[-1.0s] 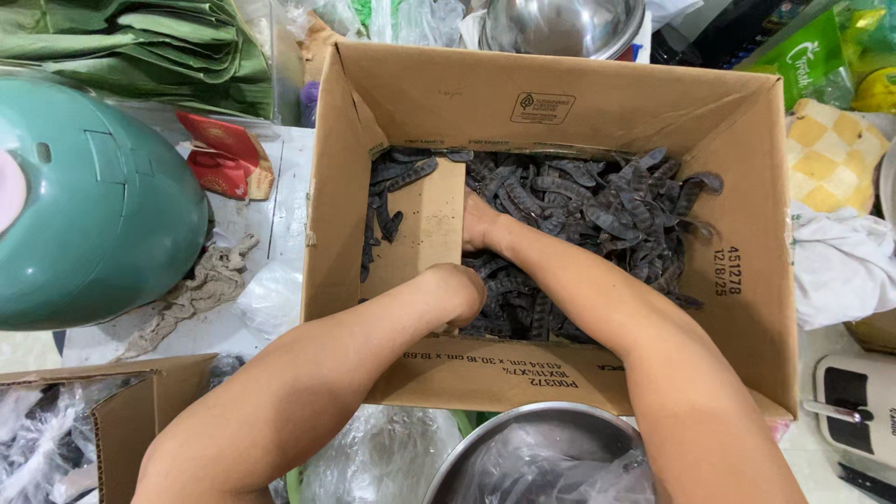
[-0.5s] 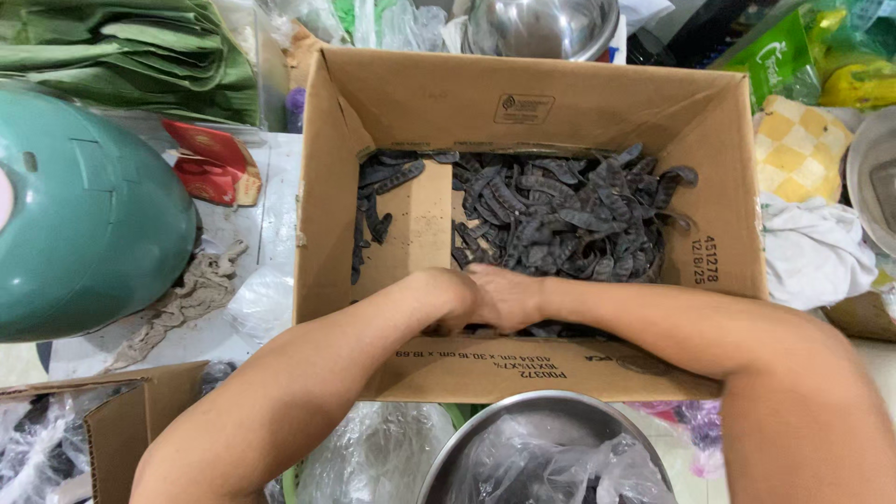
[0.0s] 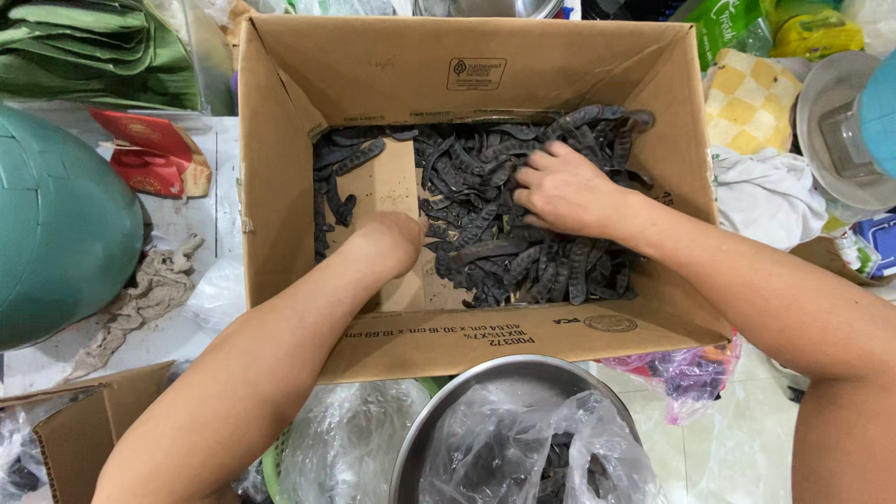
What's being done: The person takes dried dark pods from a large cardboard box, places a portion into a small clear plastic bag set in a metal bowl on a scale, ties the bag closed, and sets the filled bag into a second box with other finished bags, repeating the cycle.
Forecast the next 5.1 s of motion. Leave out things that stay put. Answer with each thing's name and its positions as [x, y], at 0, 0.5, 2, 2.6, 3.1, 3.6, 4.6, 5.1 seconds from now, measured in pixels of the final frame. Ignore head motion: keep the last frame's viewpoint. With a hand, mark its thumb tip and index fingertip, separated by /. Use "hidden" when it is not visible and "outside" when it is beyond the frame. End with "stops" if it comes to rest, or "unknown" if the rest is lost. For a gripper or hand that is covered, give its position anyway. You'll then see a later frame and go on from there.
small handful of dark dried pods: hidden hidden hidden hidden hidden [358, 154] [383, 156] [391, 105]
left hand: [398, 252]/[403, 242] [401, 275]/[407, 269] [418, 277]/[417, 263] [416, 273]/[420, 258] [362, 164]/[345, 135] [362, 168]/[351, 160] [388, 136]/[378, 156] [390, 127]/[379, 102]
right hand: [529, 218]/[531, 202] [438, 278]/[416, 218] [383, 187]/[375, 159] [419, 188]/[400, 168] [490, 222]/[482, 202] [487, 230]/[476, 214] [497, 207]/[498, 192] [481, 197]/[490, 180]

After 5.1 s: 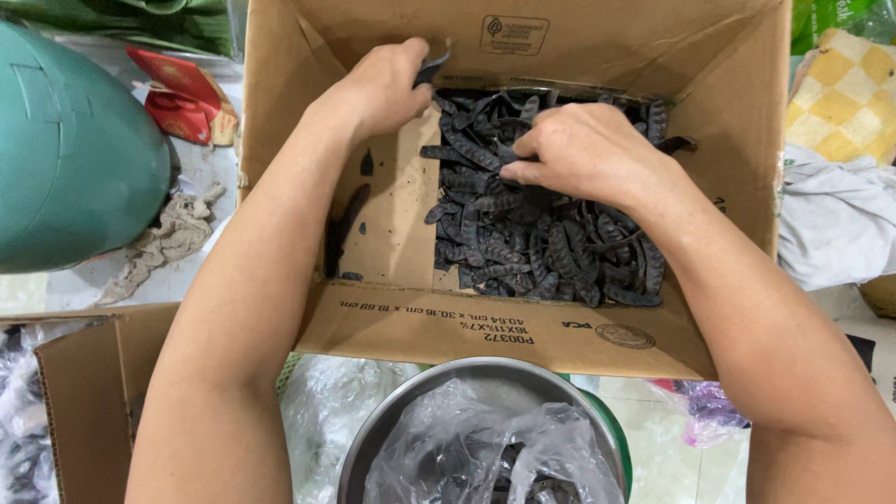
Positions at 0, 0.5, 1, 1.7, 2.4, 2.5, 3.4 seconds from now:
small handful of dark dried pods: [428, 67] [466, 53] [488, 42] [494, 192] outside [465, 432] hidden
few long dark dried pods: [343, 228] [366, 218] [386, 210] [381, 236] outside outside hidden
small clear plastic bag with pods: [490, 448] [490, 448] [490, 448] [490, 448] [490, 448] [490, 448] [481, 429]
left hand: [424, 91]/[417, 62] [455, 67]/[454, 62] [462, 50]/[476, 33] unknown
right hand: [511, 179]/[524, 161] [392, 250]/[355, 246] [420, 219]/[410, 208] [410, 225]/[383, 217] outside outside [536, 429]/[506, 389]

